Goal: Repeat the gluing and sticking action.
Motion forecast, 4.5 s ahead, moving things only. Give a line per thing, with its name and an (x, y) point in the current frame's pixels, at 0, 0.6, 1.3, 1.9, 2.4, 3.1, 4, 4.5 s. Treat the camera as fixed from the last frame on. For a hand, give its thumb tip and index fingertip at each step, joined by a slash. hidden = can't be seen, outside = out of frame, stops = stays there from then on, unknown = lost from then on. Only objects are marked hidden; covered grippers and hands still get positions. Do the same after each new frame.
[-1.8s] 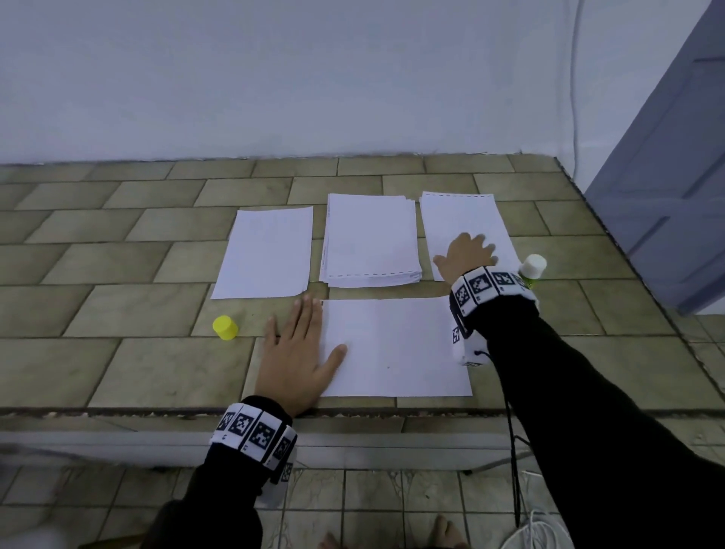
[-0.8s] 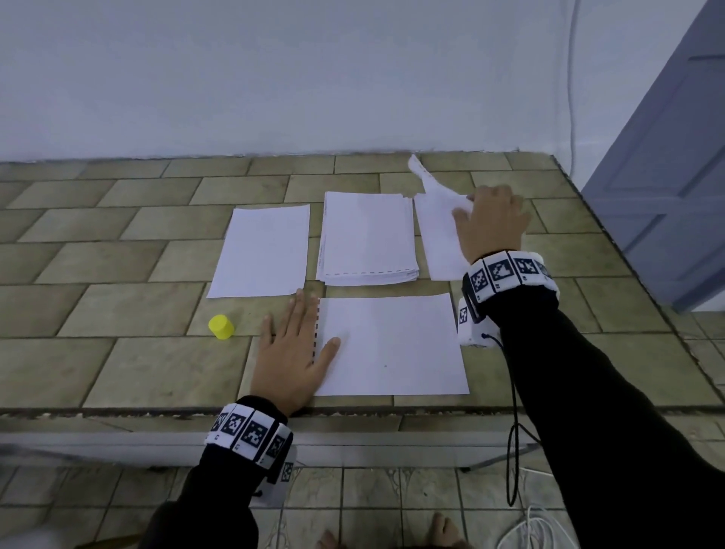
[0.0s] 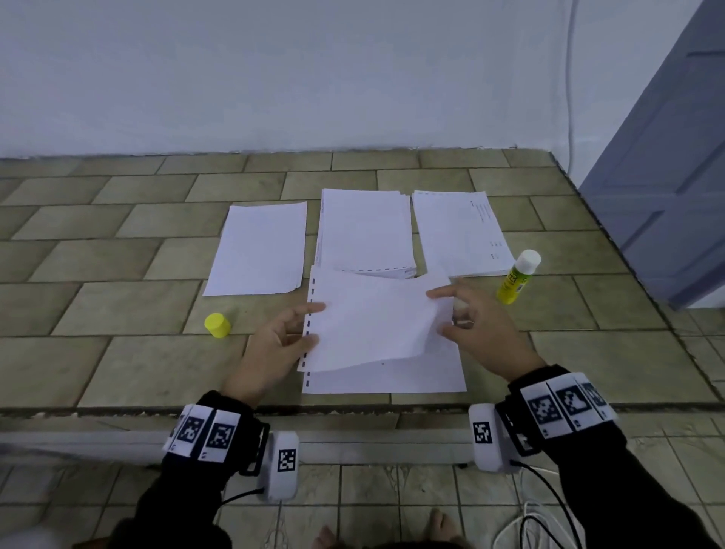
white perforated paper sheet: (375, 319) (382, 340) stops
left hand: (315, 336)/(324, 307) (325, 339)/(330, 318) (328, 345)/(330, 323) (329, 349)/(329, 327) (327, 350)/(328, 329) (338, 329)/(326, 299) stops
right hand: (438, 326)/(424, 298) (445, 347)/(440, 333) (450, 351)/(445, 336) (448, 350)/(443, 336) (449, 350)/(443, 336) (438, 370)/(444, 349) (377, 342)/(397, 314) (409, 333)/(430, 295)

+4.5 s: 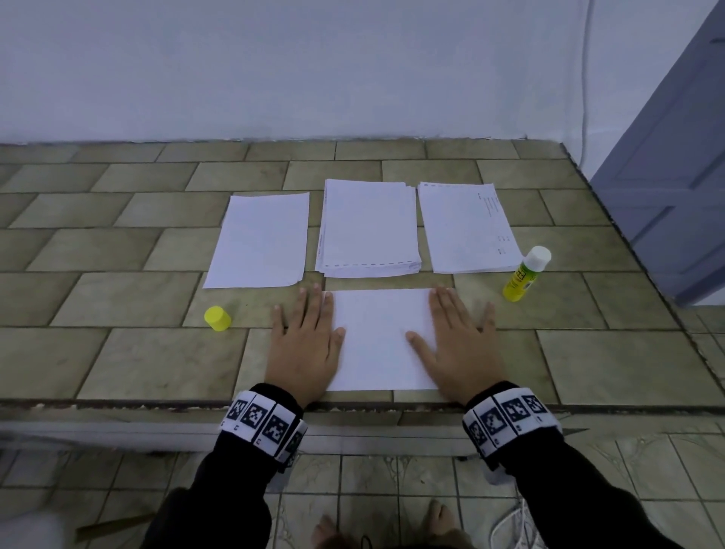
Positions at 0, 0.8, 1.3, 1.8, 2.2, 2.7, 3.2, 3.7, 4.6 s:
white perforated paper sheet: (384, 340) (389, 339) (399, 301) (378, 220) (366, 226) stops
white perforated paper sheet: (261, 240) (261, 240) (261, 240) (261, 240) (261, 240) (261, 240) (261, 237) (261, 235) (265, 187)
left hand: (340, 325)/(327, 296) (341, 325)/(325, 291) (342, 322)/(313, 275) (346, 323)/(322, 281) (345, 323)/(325, 289) (333, 312)/(317, 284) (289, 268)/(255, 251) (280, 261)/(264, 256) (249, 179)/(239, 202)
right hand: (413, 330)/(434, 290) (435, 297)/(432, 286) (456, 255)/(451, 257) (409, 233)/(409, 231) (406, 247)/(405, 237) (427, 231)/(428, 217) (499, 260)/(547, 235) (500, 269)/(526, 265) (507, 273)/(521, 262)

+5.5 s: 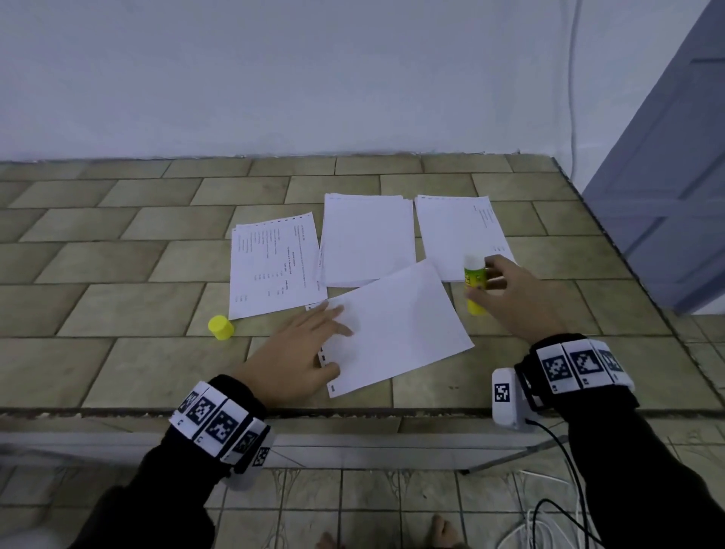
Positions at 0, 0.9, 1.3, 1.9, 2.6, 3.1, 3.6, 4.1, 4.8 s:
yellow glue stick: (476, 284) (348, 276) (330, 286) (456, 283) (327, 324) (446, 312) (338, 356) (405, 358) (374, 356)
white perforated paper sheet: (387, 328) (383, 357) stops
left hand: (340, 360)/(351, 328) (337, 359)/(326, 311) (337, 359)/(324, 312) (336, 361)/(323, 312) (338, 359)/(331, 317) (332, 358)/(324, 313) (321, 347)/(325, 316) stops
right hand: (465, 286)/(470, 265) (338, 290)/(349, 276) (324, 300)/(334, 285) (446, 291)/(459, 278) (322, 338)/(324, 322) (437, 321)/(444, 329) (333, 376)/(341, 365) (392, 373)/(396, 367) (371, 376)/(373, 352)

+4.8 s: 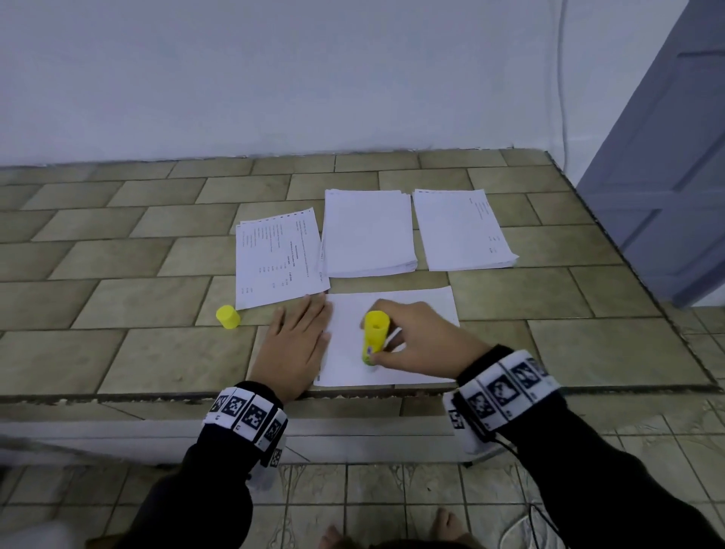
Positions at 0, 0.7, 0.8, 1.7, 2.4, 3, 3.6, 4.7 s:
yellow glue stick: (374, 336) (334, 283) (336, 277) (383, 311) (432, 316) (446, 292) (467, 291) (507, 251)
left hand: (325, 331)/(329, 304) (324, 331)/(328, 304) (324, 331)/(328, 303) (346, 346)/(328, 301) stops
right hand: (372, 356)/(373, 333) (336, 301)/(338, 286) (339, 297)/(339, 281) (380, 330)/(386, 321) (429, 338)/(430, 330) (443, 313)/(440, 306) (472, 297)/(469, 280) (445, 227)/(449, 204)

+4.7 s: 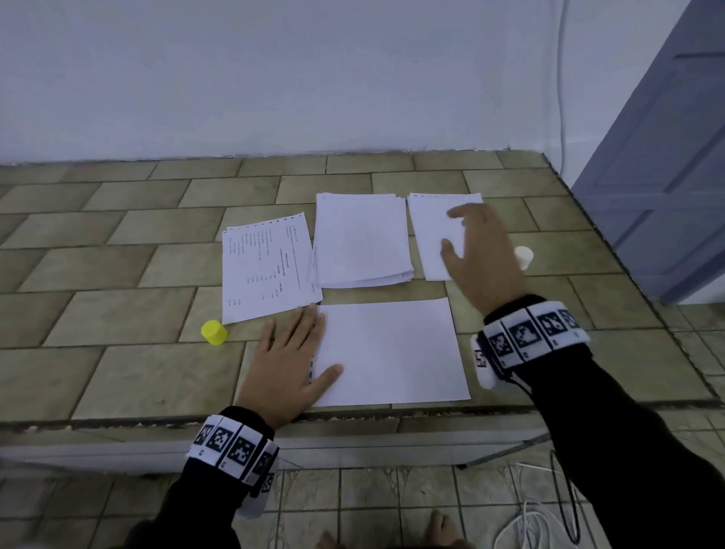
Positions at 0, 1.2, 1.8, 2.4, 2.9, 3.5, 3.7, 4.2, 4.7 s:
paper sheet with a few printed lines: (447, 235) (451, 234) (369, 213) (380, 316) (383, 341) (384, 350) stops
left hand: (337, 360)/(321, 317) (328, 356)/(323, 312) (301, 325)/(311, 299) (318, 343)/(329, 313) (321, 347)/(332, 327) (325, 357)/(330, 337) (325, 359)/(330, 337) (326, 360)/(330, 338) (325, 361)/(325, 332)
right hand: (445, 239)/(449, 214) (433, 262)/(447, 247) (402, 234)/(402, 214) (427, 344)/(415, 312) (446, 345)/(440, 326) (448, 359)/(439, 335) stops

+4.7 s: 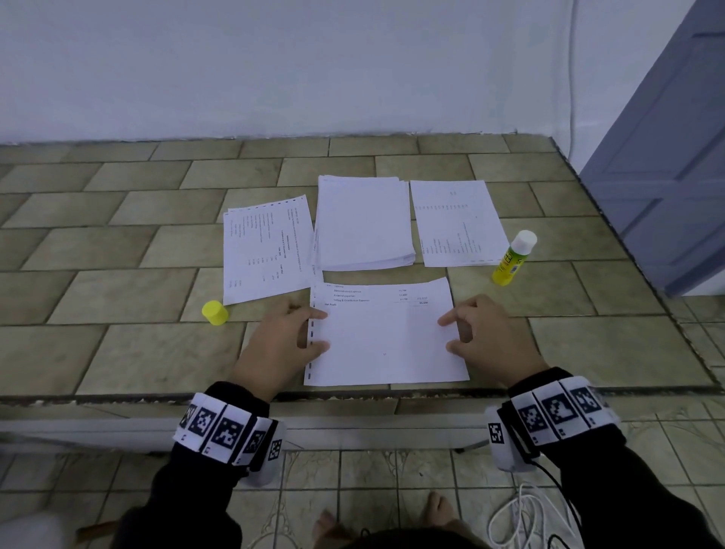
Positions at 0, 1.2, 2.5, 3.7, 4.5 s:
paper sheet with a few printed lines: (385, 333) (388, 338) (382, 337) (387, 337) (394, 232)
left hand: (325, 343)/(325, 314) (344, 327)/(335, 296) (338, 326)/(329, 292) (361, 335)/(327, 291) (357, 330)/(312, 280)
right hand: (449, 343)/(438, 322) (432, 306)/(451, 274) (388, 330)/(401, 288) (427, 301)/(428, 277) (455, 211)/(451, 214)

